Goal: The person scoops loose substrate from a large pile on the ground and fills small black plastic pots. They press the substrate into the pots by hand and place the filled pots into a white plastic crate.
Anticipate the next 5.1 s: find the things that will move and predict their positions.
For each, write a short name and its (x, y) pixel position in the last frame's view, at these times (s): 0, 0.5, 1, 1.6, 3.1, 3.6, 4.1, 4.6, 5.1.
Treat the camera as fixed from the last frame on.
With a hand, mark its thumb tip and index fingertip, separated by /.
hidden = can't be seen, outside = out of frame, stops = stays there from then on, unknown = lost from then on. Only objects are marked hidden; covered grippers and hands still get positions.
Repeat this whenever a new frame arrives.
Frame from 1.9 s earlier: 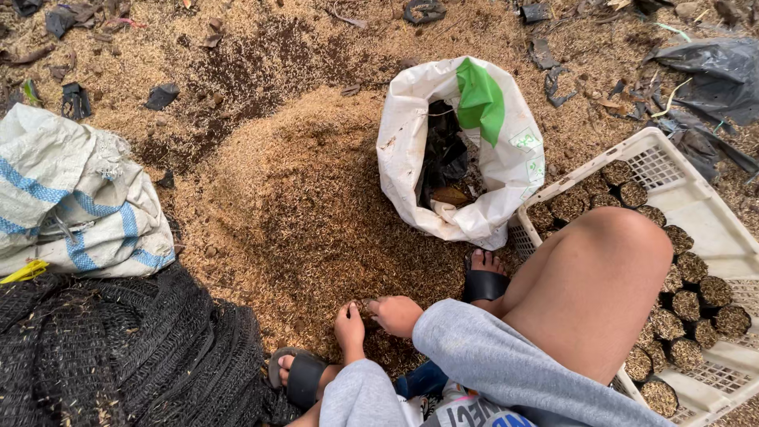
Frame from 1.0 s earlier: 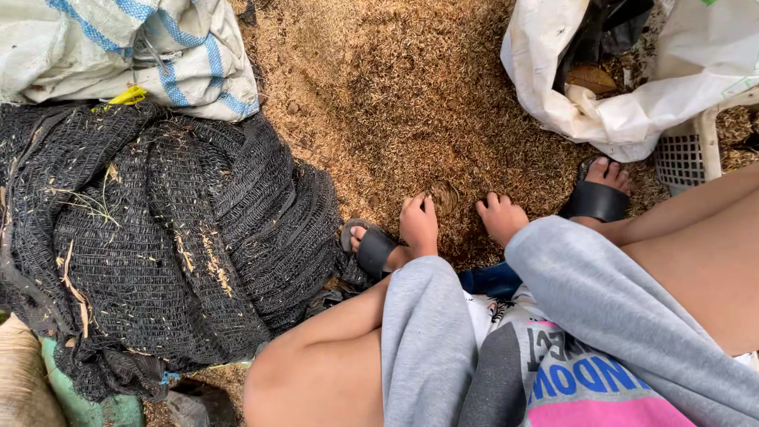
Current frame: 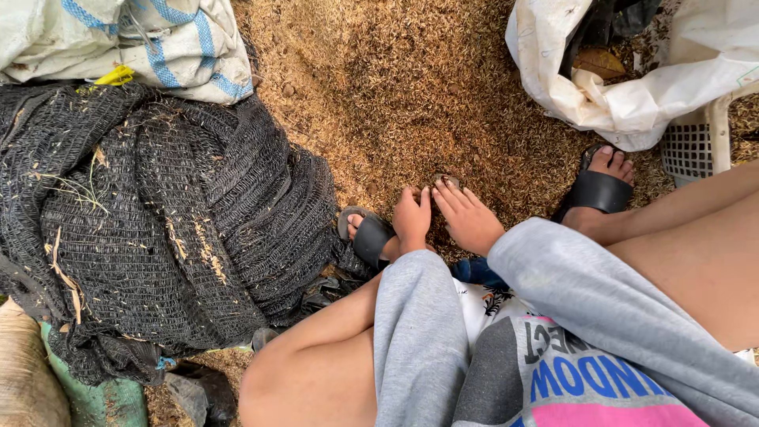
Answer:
small black plastic pot: (441, 190) (441, 193) (443, 191) (441, 195) (445, 200) (450, 199) (449, 198) (446, 205) (442, 204)
left hand: (427, 189)/(420, 195) (425, 189)/(425, 193) (436, 206)/(436, 214) (437, 205)/(423, 204) (439, 194)/(432, 179) (441, 193)/(438, 180) (431, 199)/(423, 192) (438, 197)/(434, 189) (426, 199)/(417, 201)
right hand: (453, 217)/(440, 186) (452, 224)/(433, 198) (452, 209)/(444, 203) (444, 191)/(437, 189) (459, 206)/(457, 184) (458, 210)/(446, 190) (468, 182)/(472, 168) (489, 209)/(487, 200) (449, 224)/(446, 191)

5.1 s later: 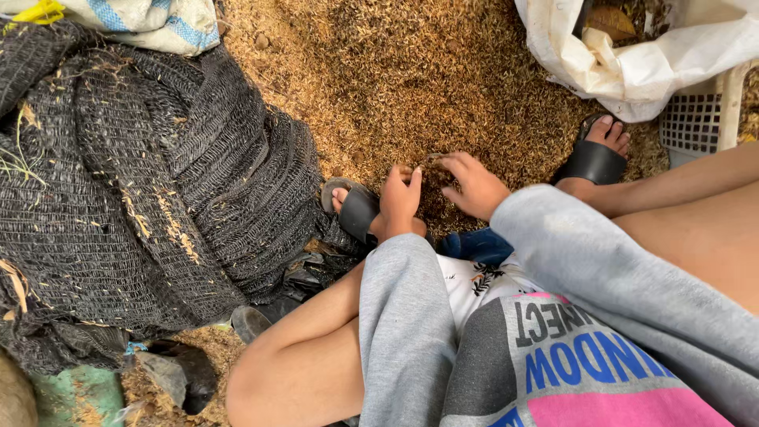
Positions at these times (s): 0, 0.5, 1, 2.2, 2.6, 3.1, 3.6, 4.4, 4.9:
left hand: (419, 171)/(409, 173) (423, 172)/(421, 178) (423, 176)/(414, 182) (425, 191)/(425, 195) (415, 168)/(414, 173) (417, 176)/(415, 188) (430, 173)/(425, 167) (425, 171)/(428, 166) (432, 170)/(429, 166)
right hand: (443, 198)/(440, 162) (449, 203)/(430, 172) (451, 185)/(428, 171) (434, 187)/(432, 186) (454, 164)/(458, 153) (467, 146)/(458, 134) (472, 189)/(471, 176) (448, 214)/(434, 187) (442, 206)/(435, 177)

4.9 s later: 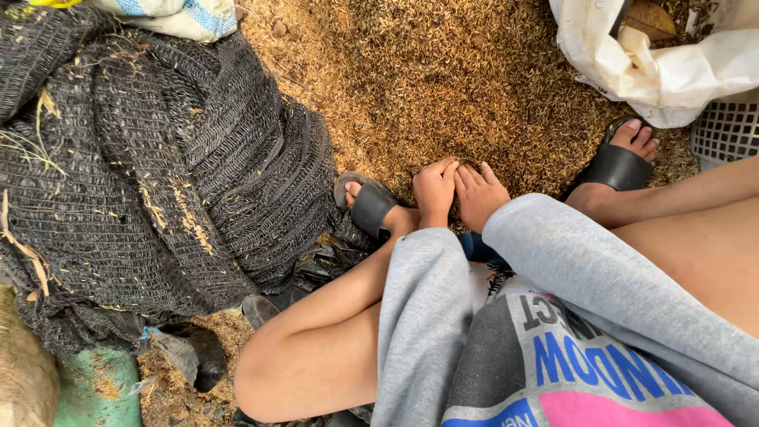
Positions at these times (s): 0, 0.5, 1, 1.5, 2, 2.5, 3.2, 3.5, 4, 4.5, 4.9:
small black plastic pot: (466, 174) (456, 174) (446, 180) (452, 179) (448, 179) (451, 177) (442, 181) (440, 188) (444, 182) stops
left hand: (452, 162)/(449, 158) (440, 173)/(433, 179) (436, 178)/(431, 180) (436, 184)/(433, 185) (438, 187)/(430, 184) (449, 179)/(431, 163) (419, 178)/(418, 177) (408, 176)/(405, 178) (424, 186)/(420, 184) (429, 180)/(422, 183) (430, 179)/(429, 181)
right hand: (460, 200)/(454, 170) (495, 175)/(487, 157) (463, 178)/(450, 162) (465, 208)/(443, 186) (473, 168)/(456, 161) (492, 183)/(490, 172) (454, 195)/(449, 165) (451, 214)/(443, 207) (460, 194)/(442, 179) (467, 197)/(457, 161) (454, 211)/(437, 177)

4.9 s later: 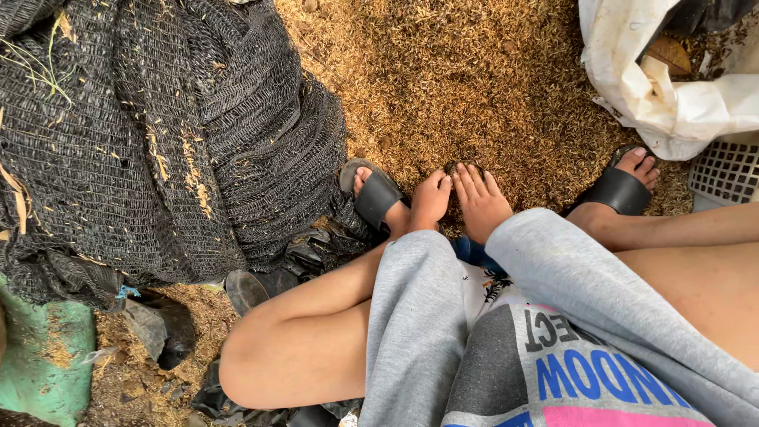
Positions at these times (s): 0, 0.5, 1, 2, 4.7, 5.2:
small black plastic pot: (464, 180) (460, 178) (470, 181) outside outside hidden
left hand: (448, 176)/(446, 178) (446, 174)/(445, 179) (450, 172)/(448, 169) (468, 158)/(463, 152) (607, 192)/(606, 181) (442, 172)/(443, 162)
right hand: (468, 210)/(457, 174) (468, 215)/(454, 171) (473, 182)/(478, 142) outside outside outside

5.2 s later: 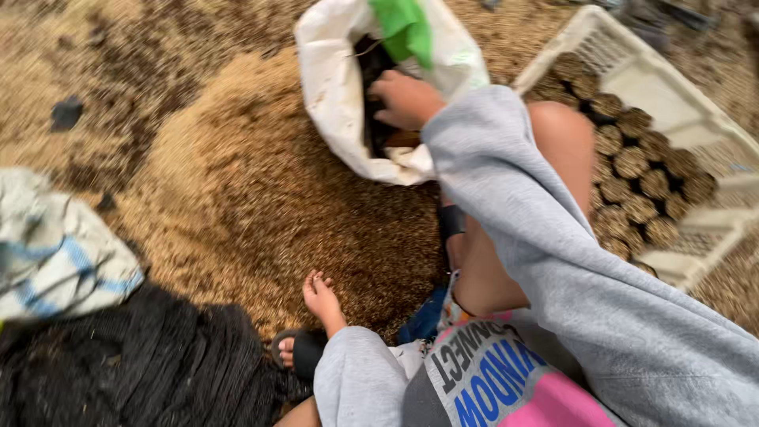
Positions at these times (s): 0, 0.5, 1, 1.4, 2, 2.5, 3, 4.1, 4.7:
small black plastic pot: hidden hidden hidden hidden (338, 150) (312, 252) (335, 249) (320, 288) (292, 295)
left hand: (315, 275)/(312, 267) (322, 291)/(321, 284) (330, 299)/(329, 293) (324, 302)/(324, 295) (329, 249)/(324, 238) (301, 259)/(299, 244) (317, 255)/(320, 246) (317, 293)/(315, 287) (293, 301)/(277, 300)
right hand: (380, 121)/(378, 103) (404, 130)/(407, 117) (410, 77)/(417, 68) (389, 76)/(385, 69) (361, 161)/(358, 144) (328, 251)/(320, 240) (331, 238)/(327, 230) (391, 265)/(394, 260) (386, 310)/(380, 310)

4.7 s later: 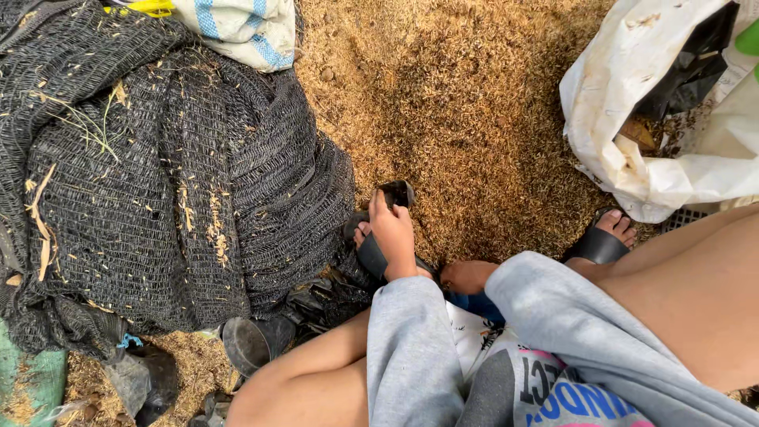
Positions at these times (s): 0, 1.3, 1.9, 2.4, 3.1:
small black plastic pot: (395, 197) (470, 201) (448, 204) (449, 214) (456, 215)
left hand: (393, 204)/(377, 189) (463, 209)/(462, 185) (456, 212)/(448, 187) (453, 218)/(447, 195) (447, 219)/(444, 198)
right hand: (448, 279)/(439, 273) (480, 185)/(486, 170) (469, 218)/(473, 188) (458, 221)/(456, 216) (500, 222)/(498, 211)

